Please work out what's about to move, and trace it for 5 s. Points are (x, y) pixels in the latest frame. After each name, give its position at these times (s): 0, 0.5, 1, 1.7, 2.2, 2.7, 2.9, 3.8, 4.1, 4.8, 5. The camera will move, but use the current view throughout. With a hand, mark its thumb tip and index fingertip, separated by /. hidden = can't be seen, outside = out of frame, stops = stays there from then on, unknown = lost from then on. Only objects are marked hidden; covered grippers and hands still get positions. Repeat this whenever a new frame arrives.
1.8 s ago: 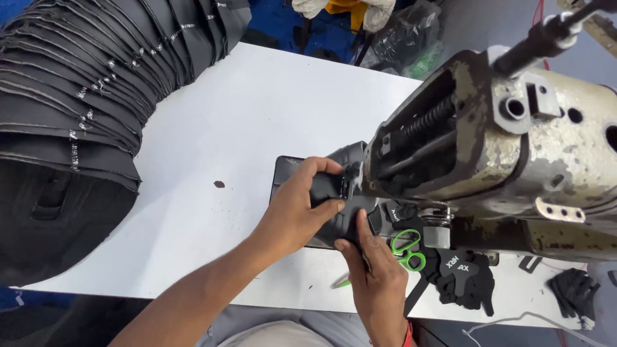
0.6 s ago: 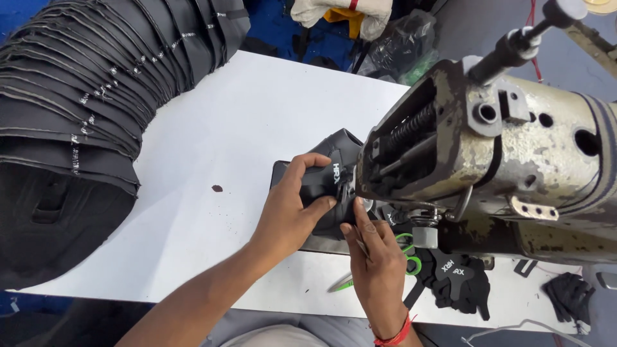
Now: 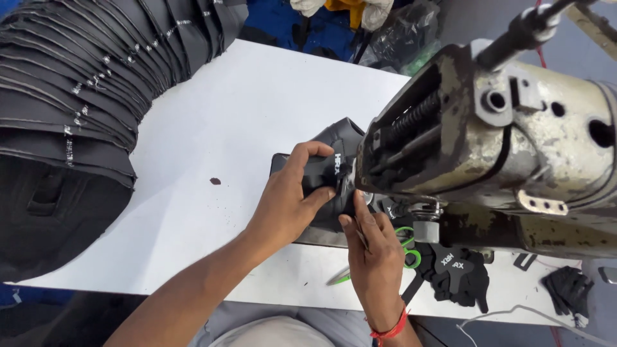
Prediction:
black shoe upper: (333, 175) (321, 192) (329, 204) (322, 203) (325, 196) (332, 187) (335, 182) (336, 164) (333, 167) stops
small green-handled thread snips: (362, 237) (366, 243) (369, 248) (356, 251) hidden hidden hidden hidden (363, 271) (360, 287) (358, 287)
left hand: (331, 192)/(326, 153) (312, 234)/(314, 208) (332, 201)/(329, 163) (332, 188)/(331, 176) (327, 206)/(330, 170) (330, 196)/(326, 164) (333, 183)/(334, 155) (351, 156)/(364, 130) (353, 101)/(351, 128) (329, 141)/(351, 130) (364, 145)/(345, 137)
right hand: (345, 221)/(358, 190) (382, 216)/(375, 205) (368, 232)/(358, 207) (359, 232)/(351, 210) (365, 221)/(354, 195) (379, 206)/(365, 188) (380, 207)/(365, 188) (384, 220)/(374, 189) (357, 269)/(357, 253) (355, 290)/(354, 265) (354, 291)/(351, 265)

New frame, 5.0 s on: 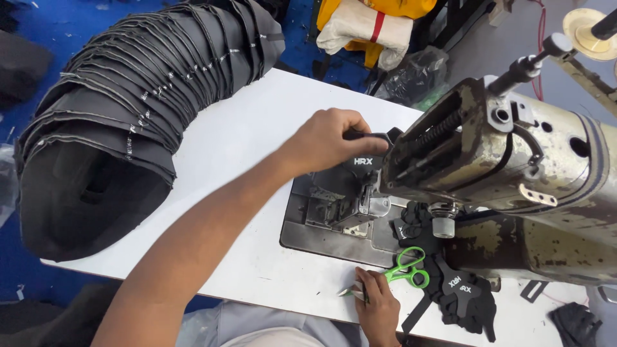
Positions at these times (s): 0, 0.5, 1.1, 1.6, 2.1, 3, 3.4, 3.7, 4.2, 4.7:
black shoe upper: (94, 191) (94, 191) (94, 191) (94, 191) (83, 195) (111, 252) (197, 217) (197, 214) (226, 238) (348, 294)
black HRX logo patch: hidden hidden hidden hidden hidden hidden (410, 248) (393, 281) (390, 282) (446, 314)
small green-handled thread snips: (363, 291) (362, 293) (360, 293) hidden hidden hidden hidden (419, 293) (425, 302) (489, 346)
left hand: (381, 149)/(364, 143) (381, 134)/(359, 137) (368, 150)/(365, 138) (351, 142)/(350, 110) (50, 194)/(16, 200) (53, 245)/(44, 232) (229, 220)/(208, 188) (254, 243)/(220, 206) (252, 269)/(239, 256) (341, 296)/(332, 285)
right hand: (359, 296)/(358, 269) (358, 295)/(359, 270) (358, 297)/(358, 271) (369, 290)/(366, 268) (418, 244)/(434, 234) (432, 239)/(442, 234) (420, 255)/(424, 246) (405, 290)/(400, 278) (396, 287)/(410, 266) (452, 324)/(457, 323)

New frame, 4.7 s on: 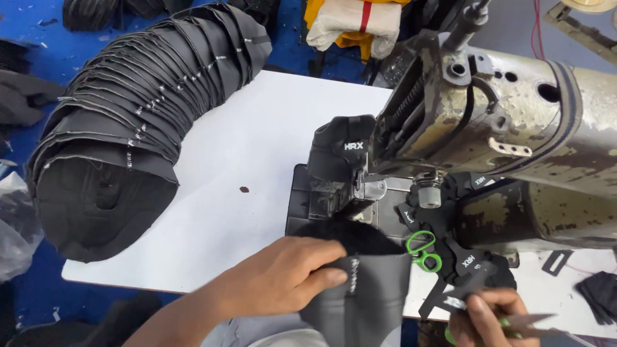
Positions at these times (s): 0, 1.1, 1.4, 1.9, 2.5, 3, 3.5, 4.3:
black shoe upper: (355, 280) (367, 274) (361, 281) (360, 286) (360, 277) (357, 270) (353, 225) (348, 217)
black HRX logo patch: (463, 294) (367, 288) (361, 285) (360, 285) (360, 276) (359, 267) (353, 218) (348, 209)
small green-handled thread snips: (511, 324) (426, 317) (454, 291) (416, 270) (410, 258) (406, 248) (399, 201) hidden
left hand: (342, 279)/(334, 269) (368, 274)/(359, 270) (363, 269)/(357, 265) (361, 268)/(355, 266) (361, 257)/(357, 256) (359, 247)/(351, 249) (351, 201)/(346, 210) (345, 190)/(343, 194)
right hand: (470, 304)/(475, 303) (379, 294)/(396, 296) (420, 263)/(419, 247) (382, 282)/(399, 260) (370, 270)/(398, 245) (373, 270)/(395, 242) (378, 219)/(373, 202) (386, 205)/(360, 194)

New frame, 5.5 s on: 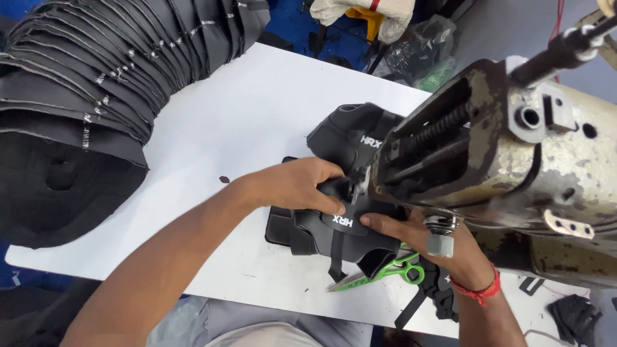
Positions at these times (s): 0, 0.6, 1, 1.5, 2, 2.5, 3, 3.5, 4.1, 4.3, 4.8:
black shoe upper: (355, 138) (355, 138) (355, 138) (355, 138) (355, 138) (355, 138) (355, 138) (355, 138) (355, 138) (355, 138) (328, 126)
black shoe upper: (342, 229) (351, 223) (350, 221) (348, 226) (356, 219) (358, 209) (341, 195) (331, 190) (325, 208) (322, 216) (304, 253)
black HRX logo patch: (344, 215) (346, 196) (345, 196) (341, 196) (349, 182) (346, 179) (335, 175) (339, 176) (328, 177) (328, 181) (337, 208)
left hand: (340, 214)/(343, 196) (348, 186)/(362, 163) (325, 185)/(323, 140) (341, 207)/(336, 158) (340, 195)/(346, 156) (339, 193)/(333, 157) (334, 193)/(314, 163) (339, 207)/(320, 171) (316, 174)/(312, 158) (320, 161)/(314, 160) (332, 162)/(313, 143)
right hand: (384, 231)/(369, 219) (370, 224)/(375, 203) (378, 229)/(360, 210) (368, 229)/(372, 207) (370, 215)/(384, 205) (390, 202)/(378, 184) (398, 188)/(393, 171) (407, 227)/(406, 212) (418, 193)/(419, 180) (418, 192)/(419, 180) (425, 244)/(429, 235)

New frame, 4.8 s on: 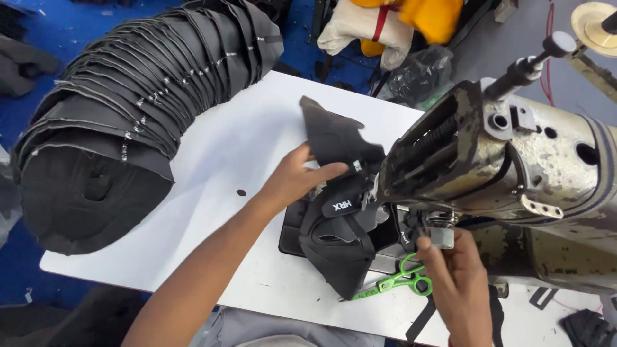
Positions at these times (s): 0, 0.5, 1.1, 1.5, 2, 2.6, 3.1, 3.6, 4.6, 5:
black shoe upper: (337, 140) (274, 173) (269, 170) (275, 165) (313, 73) hidden hidden hidden hidden hidden
black shoe upper: (337, 236) (337, 236) (337, 236) (337, 236) (337, 236) (347, 223) (342, 234) (339, 233) (350, 233) (352, 231)
small green-handled thread snips: hidden (366, 242) (363, 237) (361, 234) (359, 230) (416, 241) (401, 231) (388, 215) (416, 231) (416, 219)
left hand: (341, 171)/(324, 156) (307, 185)/(310, 175) (303, 197)/(308, 189) (300, 203)/(311, 198) (289, 137)/(279, 117) (333, 239)/(346, 203) (351, 217)/(337, 207) (349, 214)/(338, 207) (350, 220)/(342, 206) (349, 220)/(342, 206)
right hand: (428, 246)/(431, 239) (348, 238)/(372, 225) (318, 202)/(336, 201) (318, 203)/(336, 207) (355, 223)/(366, 212) (401, 236)/(397, 217) (376, 233)/(376, 227) (362, 225)/(373, 233) (386, 219)/(386, 213) (385, 217)/(391, 217)

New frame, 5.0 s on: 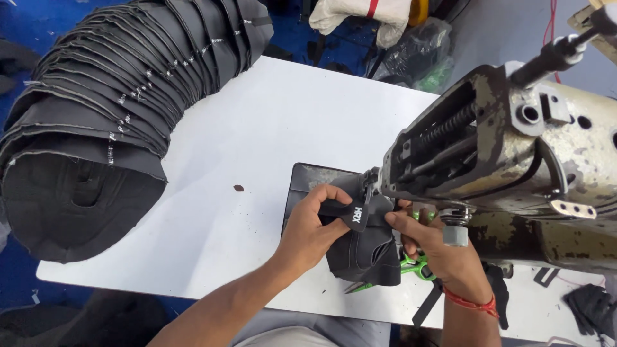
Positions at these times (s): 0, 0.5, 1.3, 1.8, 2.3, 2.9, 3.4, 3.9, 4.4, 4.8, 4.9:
black shoe upper: (362, 239) (362, 239) (360, 239) (362, 236) (360, 236) (355, 232) (363, 223) (363, 211) (354, 210) stops
black HRX logo patch: (354, 213) (354, 215) (354, 215) (353, 215) (356, 213) (353, 208) (350, 194) stops
small green-handled thread snips: (424, 216) (416, 218) (413, 217) (417, 237) (421, 217) (416, 226) (414, 213) (421, 220) (405, 234) hidden hidden
left hand: (354, 220)/(346, 205) (353, 222)/(347, 202) (345, 215)/(349, 208) (356, 216)/(352, 204) (360, 217)/(354, 203) (357, 217)/(349, 198) (363, 204)/(348, 179) (358, 199)/(350, 175) (353, 206)/(352, 175) stops
right hand: (391, 215)/(398, 214) (386, 218)/(382, 216) (378, 222)/(377, 219) (414, 208)/(396, 208) (388, 220)/(383, 212) (382, 223)/(389, 202) (390, 207)/(383, 205) (393, 208)/(388, 215) (382, 233)/(395, 205) (368, 260)/(380, 230) (368, 262)/(378, 231)

